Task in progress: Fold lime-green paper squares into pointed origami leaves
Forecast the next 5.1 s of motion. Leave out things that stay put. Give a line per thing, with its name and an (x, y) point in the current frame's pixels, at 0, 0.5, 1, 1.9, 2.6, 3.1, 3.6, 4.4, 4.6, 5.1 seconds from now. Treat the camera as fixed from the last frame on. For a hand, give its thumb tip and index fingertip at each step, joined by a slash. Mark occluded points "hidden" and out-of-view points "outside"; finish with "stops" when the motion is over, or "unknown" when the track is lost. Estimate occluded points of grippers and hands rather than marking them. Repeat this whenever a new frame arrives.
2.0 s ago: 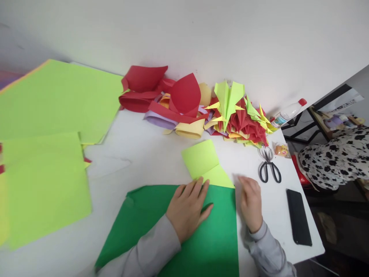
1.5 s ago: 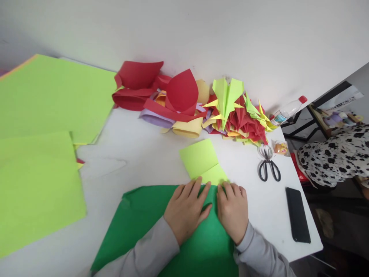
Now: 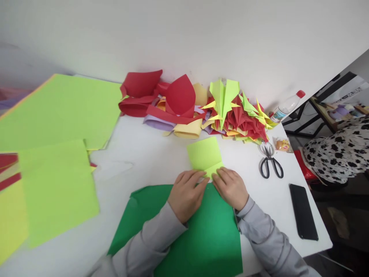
small folded lime-green paper: (207, 161) (207, 161) (201, 165) (197, 165) (200, 168) (203, 167) (202, 165) (196, 167) (192, 163) (201, 168)
left hand: (205, 183)/(210, 182) (203, 177)/(206, 177) (202, 189)/(212, 189) (204, 189)/(208, 189) (206, 186)/(210, 187) (202, 184)/(205, 185) (198, 181)/(201, 183) (189, 183)/(196, 183) (183, 179)/(189, 181) (185, 169)/(183, 168)
right hand: (214, 181)/(213, 176) (217, 181)/(214, 179) (217, 187)/(211, 186) (215, 186)/(209, 184) (219, 185)/(214, 184) (224, 182)/(218, 180) (230, 177)/(224, 176) (233, 177)/(231, 176) (239, 173)/(238, 176) (209, 197)/(202, 196)

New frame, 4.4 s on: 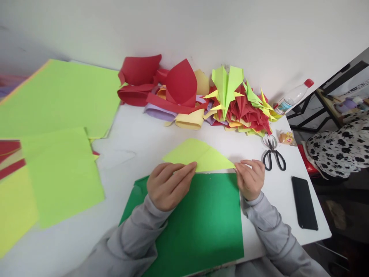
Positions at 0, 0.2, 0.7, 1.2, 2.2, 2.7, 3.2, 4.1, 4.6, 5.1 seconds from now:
small folded lime-green paper: (198, 157) (195, 153) (204, 158) (210, 164) (214, 158) stops
left hand: (192, 172)/(199, 172) (185, 168)/(191, 170) (188, 159)/(186, 158) (193, 162)/(189, 153) (197, 177)/(209, 175) (212, 186)/(212, 174) (211, 184)/(212, 174) (209, 184)/(210, 174) stops
right hand: (236, 168)/(234, 167) (242, 164)/(241, 167) (212, 186)/(205, 185) (220, 178)/(214, 174) (224, 159)/(228, 160) (224, 160)/(229, 159) stops

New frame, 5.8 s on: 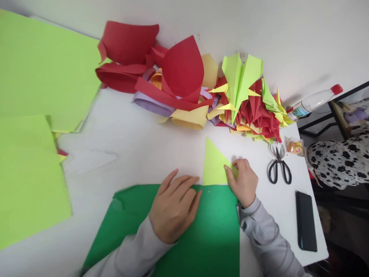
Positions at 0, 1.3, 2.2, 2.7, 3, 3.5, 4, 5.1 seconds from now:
small folded lime-green paper: (216, 165) (216, 163) (218, 165) (221, 166) (218, 165) (216, 164) (212, 168) (205, 165)
left hand: (199, 189)/(198, 198) (212, 191)/(213, 184) (210, 191)/(216, 182) (208, 191)/(215, 182) (210, 191)/(217, 181) (211, 185)/(213, 183) (212, 196)/(214, 194) (191, 189)/(197, 193)
right hand: (227, 166)/(233, 166) (224, 170)/(225, 161) (231, 177)/(232, 162) (251, 179)/(251, 166) (228, 185)/(226, 174) (220, 183)/(218, 180) (217, 190)/(213, 189) (238, 177)/(236, 172)

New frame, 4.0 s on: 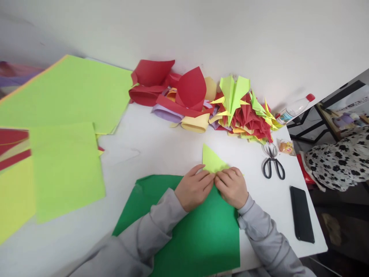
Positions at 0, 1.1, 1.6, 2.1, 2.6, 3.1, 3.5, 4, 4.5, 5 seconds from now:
left hand: (213, 182)/(215, 183) (196, 175)/(201, 178) (197, 175)/(202, 179) (202, 172)/(206, 156) (201, 177)/(210, 180) (202, 176)/(212, 175) (204, 175)/(209, 172) (206, 179)/(211, 178) (210, 178)/(211, 183) (204, 174)/(207, 178)
right hand: (217, 181)/(214, 180) (235, 170)/(233, 167) (238, 168)/(235, 167) (231, 172)/(231, 168) (233, 172)/(231, 168) (229, 174)/(231, 167) (232, 172)/(230, 170) (221, 180)/(218, 177) (224, 180)/(218, 179) (232, 176)/(225, 174)

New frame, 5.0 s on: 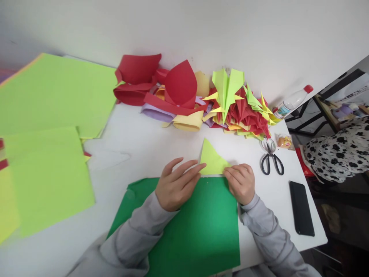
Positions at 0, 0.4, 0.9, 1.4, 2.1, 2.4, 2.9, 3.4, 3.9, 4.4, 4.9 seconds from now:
small folded lime-green paper: (213, 160) (218, 161) (216, 164) (212, 164) (214, 164) (212, 163) (211, 166) (209, 164) (204, 160) (202, 160) (210, 164)
left hand: (199, 175)/(202, 179) (200, 175)/(201, 174) (208, 175)/(207, 185) (213, 190)/(208, 194) (214, 185)/(209, 192) (212, 187)/(209, 192) (214, 185)/(210, 191) (209, 187)/(204, 194) (203, 182)/(199, 189) (201, 180)/(197, 187) (212, 188)/(207, 194)
right hand: (228, 175)/(222, 173) (227, 176)/(221, 174) (224, 182)/(217, 180) (226, 178)/(220, 176) (227, 178)/(220, 175) (227, 178)/(220, 175) (215, 192)/(210, 189) (219, 183)/(217, 184) (236, 168)/(235, 169) (244, 164)/(242, 163) (217, 191)/(211, 188)

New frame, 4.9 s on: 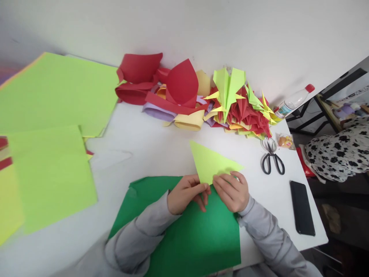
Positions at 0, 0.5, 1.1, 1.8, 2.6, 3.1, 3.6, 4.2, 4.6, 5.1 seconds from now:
small folded lime-green paper: (211, 163) (210, 162) (209, 163) (216, 164) (214, 165) (219, 167) (217, 166) (205, 169) (198, 218) (203, 212)
left hand: (213, 187)/(208, 193) (210, 187)/(206, 194) (213, 186)/(209, 192) (219, 188)/(215, 197) (217, 184)/(214, 194) (218, 187)/(215, 191) (215, 187)/(213, 189) (192, 166)/(191, 167) (200, 185)/(196, 189) (211, 185)/(203, 196)
right hand: (218, 190)/(212, 187) (234, 169)/(232, 170) (217, 185)/(210, 180) (220, 187)/(212, 180) (218, 189)/(213, 184) (219, 190)/(213, 186) (219, 189)/(214, 189) (211, 200)/(212, 190) (230, 171)/(224, 176) (209, 188)/(211, 195)

